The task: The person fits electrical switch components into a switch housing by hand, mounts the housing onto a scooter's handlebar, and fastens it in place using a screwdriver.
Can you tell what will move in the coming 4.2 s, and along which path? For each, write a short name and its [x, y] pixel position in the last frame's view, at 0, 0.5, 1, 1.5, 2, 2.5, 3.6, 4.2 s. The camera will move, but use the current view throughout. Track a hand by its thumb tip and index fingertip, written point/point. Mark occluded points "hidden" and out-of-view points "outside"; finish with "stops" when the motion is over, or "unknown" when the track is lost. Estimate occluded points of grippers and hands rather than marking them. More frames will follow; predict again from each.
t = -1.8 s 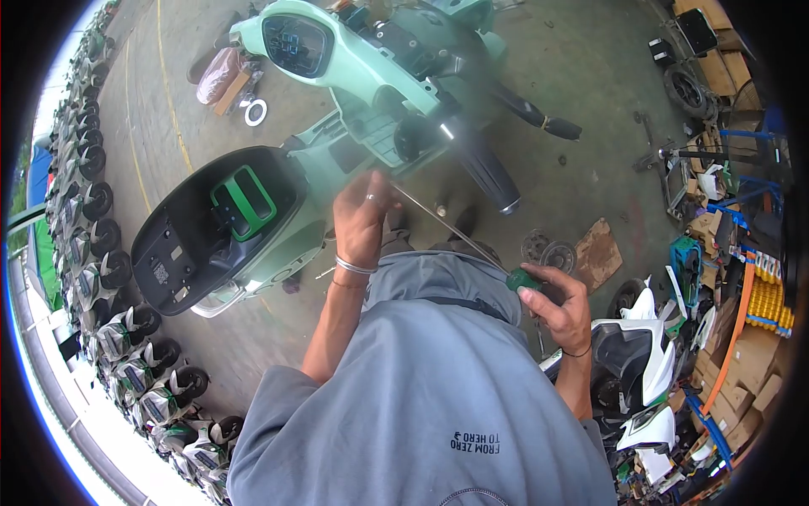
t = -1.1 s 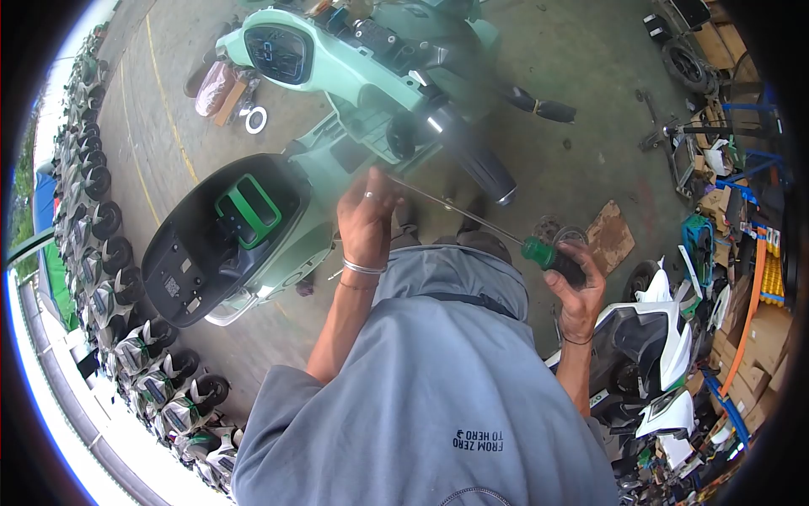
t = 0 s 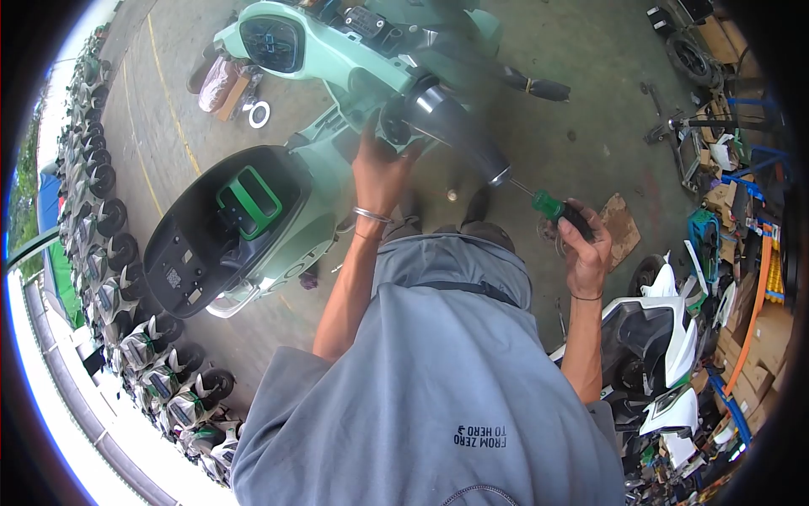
long screwdriver with green and black handle: [525, 190] [523, 185] [522, 185] [522, 184] [508, 194] [505, 199] [500, 209] [499, 211]
left hand: [411, 143]/[373, 115] [411, 135]/[383, 111] [409, 137]/[385, 111] [408, 132]/[387, 110] [404, 132]/[386, 111] [405, 135]/[390, 116] stops
right hand: [565, 223]/[569, 202] [563, 216]/[566, 196] [560, 215]/[563, 197] [569, 212]/[569, 196] [576, 215]/[559, 205] [573, 223]/[555, 215] [560, 240]/[554, 225] [546, 247]/[547, 233]

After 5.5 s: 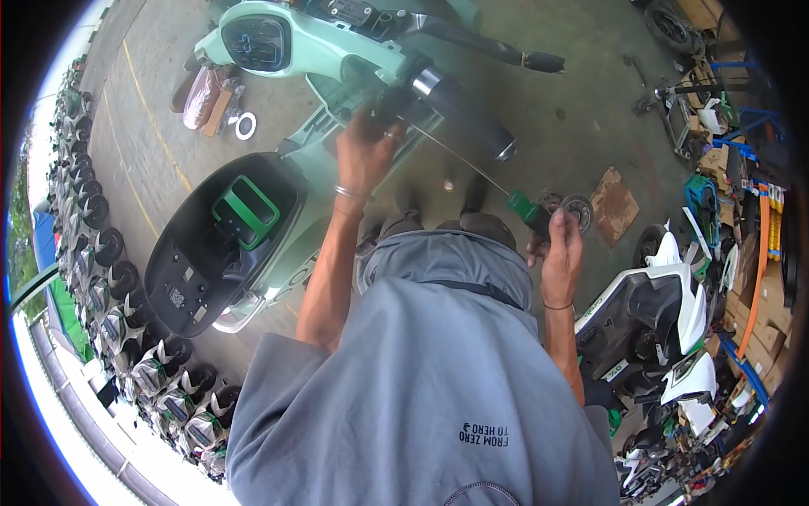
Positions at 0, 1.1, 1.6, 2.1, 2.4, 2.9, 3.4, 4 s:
long screwdriver with green and black handle: [499, 188] [495, 186] [496, 186] [485, 200] [477, 202] [497, 209] [474, 224] [490, 227]
left hand: [399, 127]/[382, 107] [396, 123]/[378, 99] [398, 121]/[378, 99] [396, 124]/[381, 106] [393, 123]/[380, 106] [374, 157]/[377, 135] [357, 162]/[365, 146] [378, 147]/[390, 146]
right hand: [565, 217]/[552, 206] [567, 211]/[549, 197] [560, 214]/[541, 207] [522, 223]/[507, 218] [493, 234]/[503, 199] [510, 250]/[524, 212] [491, 264]/[500, 227] [505, 271]/[515, 232]

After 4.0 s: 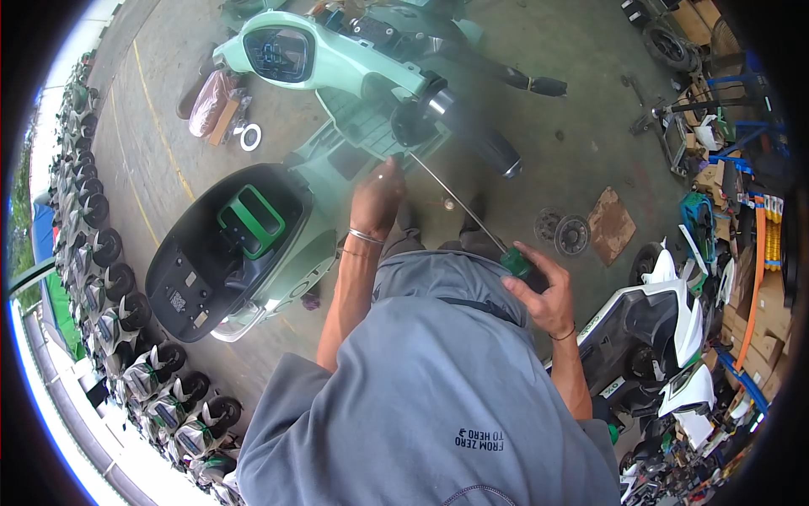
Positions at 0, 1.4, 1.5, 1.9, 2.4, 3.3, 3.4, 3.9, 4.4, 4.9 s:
long screwdriver with green and black handle: [494, 242] [506, 247] [508, 246] [507, 246] [514, 231] [515, 238] [515, 237] [513, 235] stops
left hand: [389, 163]/[400, 162] [403, 171]/[400, 190] [407, 175]/[400, 194] [416, 179]/[401, 200] [370, 149]/[395, 156] [397, 120]/[419, 113] [397, 119]/[419, 113] [397, 119]/[415, 117] [400, 116]/[419, 118] [394, 117]/[416, 123]
right hand: [508, 282]/[518, 247] [528, 281]/[529, 244] [530, 281]/[532, 245] [528, 280]/[530, 242] [531, 267]/[531, 236] stops

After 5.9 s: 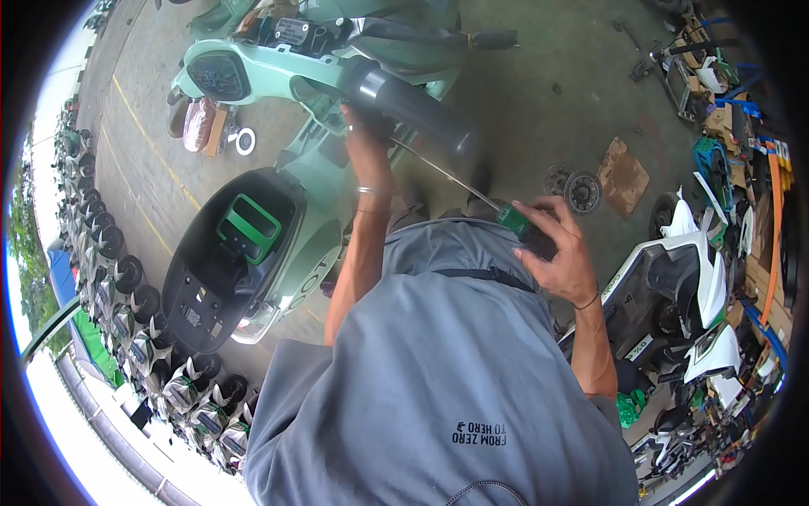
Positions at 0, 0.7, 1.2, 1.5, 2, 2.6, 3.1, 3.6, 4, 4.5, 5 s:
long screwdriver with green and black handle: [488, 202] [514, 195] [508, 207] [496, 197] [509, 197] [557, 194] [565, 283] [535, 301] [539, 302] [528, 222] [537, 182]
left hand: [346, 106]/[372, 106] [363, 105]/[382, 95] [358, 110]/[382, 93] [337, 110]/[370, 93] [350, 115]/[370, 102] [352, 119]/[374, 116] [349, 115]/[373, 101] [376, 121]/[375, 105] [337, 129]/[370, 109] [513, 190]/[505, 196] [544, 167]/[540, 178]
right hand: [517, 249]/[518, 207] [554, 243]/[573, 210] [539, 234]/[545, 203] [496, 212]/[492, 181] [432, 165]/[415, 146] [521, 167]/[515, 152] [574, 238]/[570, 240] [541, 264]/[535, 268] [553, 263]/[545, 266] [515, 207]/[515, 190] [539, 193]/[532, 188]

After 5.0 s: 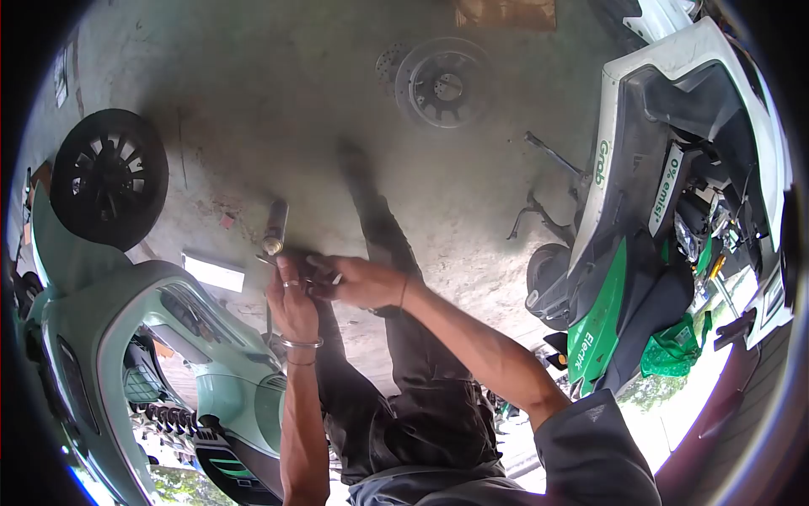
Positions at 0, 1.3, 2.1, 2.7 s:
long screwdriver with green and black handle: [307, 277] [325, 257] [297, 207] [334, 287]
left hand: [280, 262]/[303, 269] [277, 272]/[298, 285] [228, 245]/[259, 226] [290, 259]/[299, 255]
right hand: [331, 285]/[325, 260] outside [433, 80]/[438, 79] [351, 168]/[352, 166]

